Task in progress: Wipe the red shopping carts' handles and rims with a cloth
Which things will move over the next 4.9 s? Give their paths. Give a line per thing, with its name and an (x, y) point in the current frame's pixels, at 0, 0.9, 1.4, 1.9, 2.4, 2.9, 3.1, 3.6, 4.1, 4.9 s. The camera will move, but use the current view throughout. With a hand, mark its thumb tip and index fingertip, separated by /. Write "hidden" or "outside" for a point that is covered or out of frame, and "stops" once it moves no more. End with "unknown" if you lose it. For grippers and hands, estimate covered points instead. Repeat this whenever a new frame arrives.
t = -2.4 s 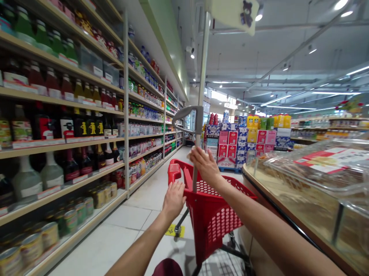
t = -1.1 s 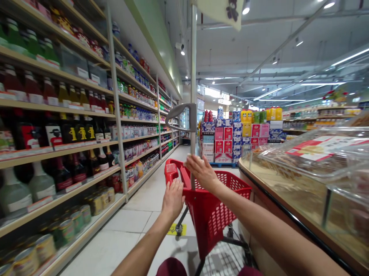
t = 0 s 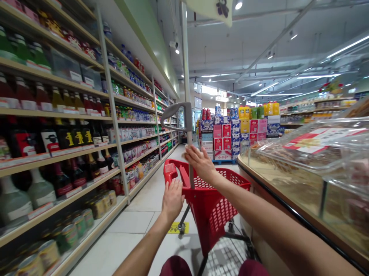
red shopping cart: (208, 201) (208, 200) (206, 196) (204, 196) (201, 195) (197, 193) (195, 194) (199, 198) (205, 201) (205, 205)
white cloth: (187, 153) (198, 209) (195, 192) (201, 190) (208, 183) (206, 183) (217, 181) (215, 178) (231, 177) (224, 178)
left hand: (182, 196)/(183, 184) (183, 194)/(184, 186) (186, 195)/(186, 186) (189, 194)/(190, 186) (198, 192)/(203, 176) (197, 193)/(202, 178) (186, 190)/(189, 175) (192, 198)/(193, 179) (198, 203)/(203, 183) (195, 207)/(200, 187)
right hand: (196, 169)/(184, 161) (204, 214)/(194, 204) (203, 211)/(195, 198) (205, 206)/(198, 193) (210, 189)/(204, 179) (213, 184)/(205, 181) (221, 182)/(213, 181) (221, 179)/(213, 176) (229, 181)/(220, 177) (222, 186)/(215, 175)

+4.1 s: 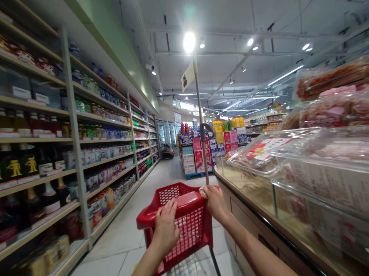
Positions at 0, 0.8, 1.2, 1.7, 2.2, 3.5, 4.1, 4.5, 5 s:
red shopping cart: (180, 224) (179, 230) (174, 227) (170, 231) (172, 229) (171, 226) (174, 227) stops
white cloth: (204, 192) (197, 194) (193, 203) (161, 213) (150, 213) (162, 210) (154, 212) (135, 213) (158, 209)
left hand: (172, 228)/(177, 203) (168, 235)/(174, 209) (189, 208)/(190, 196) (154, 226)/(160, 213) (153, 220)/(157, 208) (165, 222)/(171, 210) (150, 223)/(155, 210) (138, 223)/(141, 210) (156, 220)/(160, 208)
right hand: (202, 197)/(194, 193) (196, 203)/(188, 193) (193, 197)/(192, 189) (188, 209)/(186, 203) (196, 204)/(192, 193) (195, 206)/(191, 199) (195, 207)/(192, 201) (197, 208)/(193, 202) (199, 207)/(196, 201)

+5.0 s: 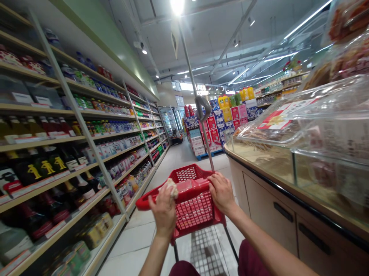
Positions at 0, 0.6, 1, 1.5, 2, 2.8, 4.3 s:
white cloth: (171, 189) (197, 186) (196, 185) (195, 185) (182, 188) (194, 185) (168, 191)
left hand: (171, 198)/(173, 188) (196, 195)/(200, 186) (195, 195)/(200, 187) (196, 196)/(202, 187) (180, 199)/(184, 189) (192, 195)/(198, 187) (174, 198)/(176, 188)
right hand: (211, 184)/(207, 178) (212, 184)/(207, 177) (212, 184)/(206, 177) (213, 185)/(207, 177) (213, 184)/(207, 177) (213, 185)/(208, 178) (218, 183)/(214, 173)

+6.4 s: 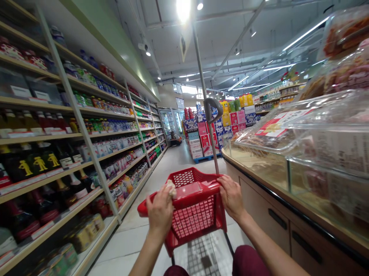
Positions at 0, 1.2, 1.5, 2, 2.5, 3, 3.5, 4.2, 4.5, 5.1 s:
white cloth: (170, 189) (184, 188) (201, 187) (194, 186) (180, 187) (155, 194) (143, 200) (161, 198) (148, 199) (184, 193)
left hand: (175, 196)/(180, 186) (185, 192)/(190, 184) (201, 190)/(206, 184) (194, 189)/(199, 183) (187, 191)/(191, 184) (157, 203)/(161, 192) (148, 203)/(150, 193) (158, 208)/(163, 197) (149, 207)/(152, 196) (179, 201)/(184, 191)

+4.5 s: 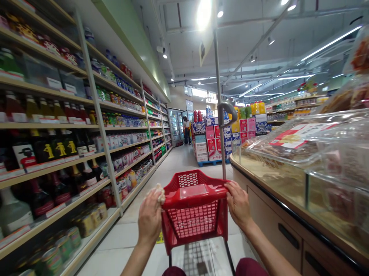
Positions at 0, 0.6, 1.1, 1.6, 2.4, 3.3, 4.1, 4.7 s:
white cloth: (159, 194) (194, 193) (201, 190) (190, 185) (206, 182) (217, 178) (206, 181) (219, 179)
left hand: (159, 202)/(162, 191) (188, 200)/(194, 191) (202, 197)/(208, 187) (186, 207)/(183, 187) (182, 202)/(183, 186) (183, 203)/(185, 187) (186, 204)/(187, 187) (187, 204)/(188, 187)
right hand: (228, 193)/(224, 185) (229, 193)/(224, 185) (230, 193)/(225, 185) (186, 194)/(187, 187) (207, 192)/(203, 185) (226, 182)/(218, 178) (216, 190)/(209, 184) (221, 183)/(213, 178)

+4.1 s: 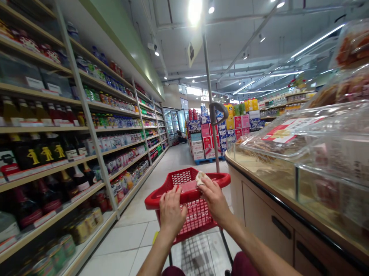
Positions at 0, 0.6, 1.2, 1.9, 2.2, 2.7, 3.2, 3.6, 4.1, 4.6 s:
white cloth: (201, 180) (213, 177) (206, 177) (217, 175) (198, 179) (201, 180) (215, 177) (216, 176) (206, 176) (212, 175)
right hand: (210, 189)/(203, 182) (215, 181)/(207, 177) (213, 186)/(205, 180) (219, 184)/(212, 178) (208, 187)/(199, 182) (202, 193)/(195, 184) (221, 184)/(213, 176) stops

